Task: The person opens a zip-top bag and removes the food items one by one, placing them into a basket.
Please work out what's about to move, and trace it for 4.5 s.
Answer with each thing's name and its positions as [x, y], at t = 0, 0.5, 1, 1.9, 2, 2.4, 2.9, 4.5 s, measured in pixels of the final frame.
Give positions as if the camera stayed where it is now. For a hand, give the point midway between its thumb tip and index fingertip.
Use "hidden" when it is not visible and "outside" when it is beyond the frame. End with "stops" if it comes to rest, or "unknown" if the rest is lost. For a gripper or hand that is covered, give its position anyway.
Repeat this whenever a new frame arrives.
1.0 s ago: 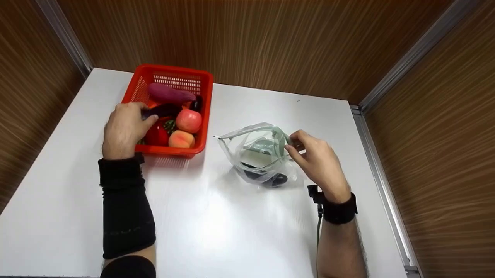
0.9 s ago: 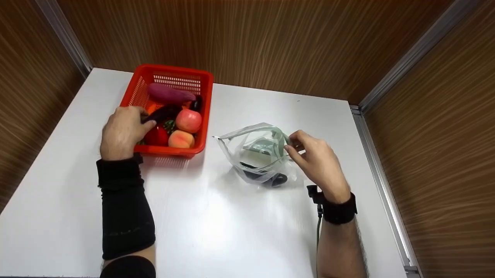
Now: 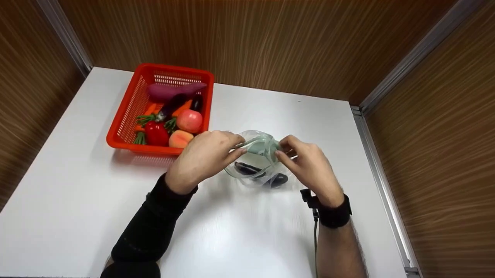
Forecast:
clear zip-top bag with green print: hidden [261, 157] [265, 159] [262, 157] [262, 157] [268, 145] [275, 138] [284, 142]
small dark eggplant: [262, 175] [262, 175] [264, 179] [255, 181] [254, 180] [265, 169] [295, 153] hidden

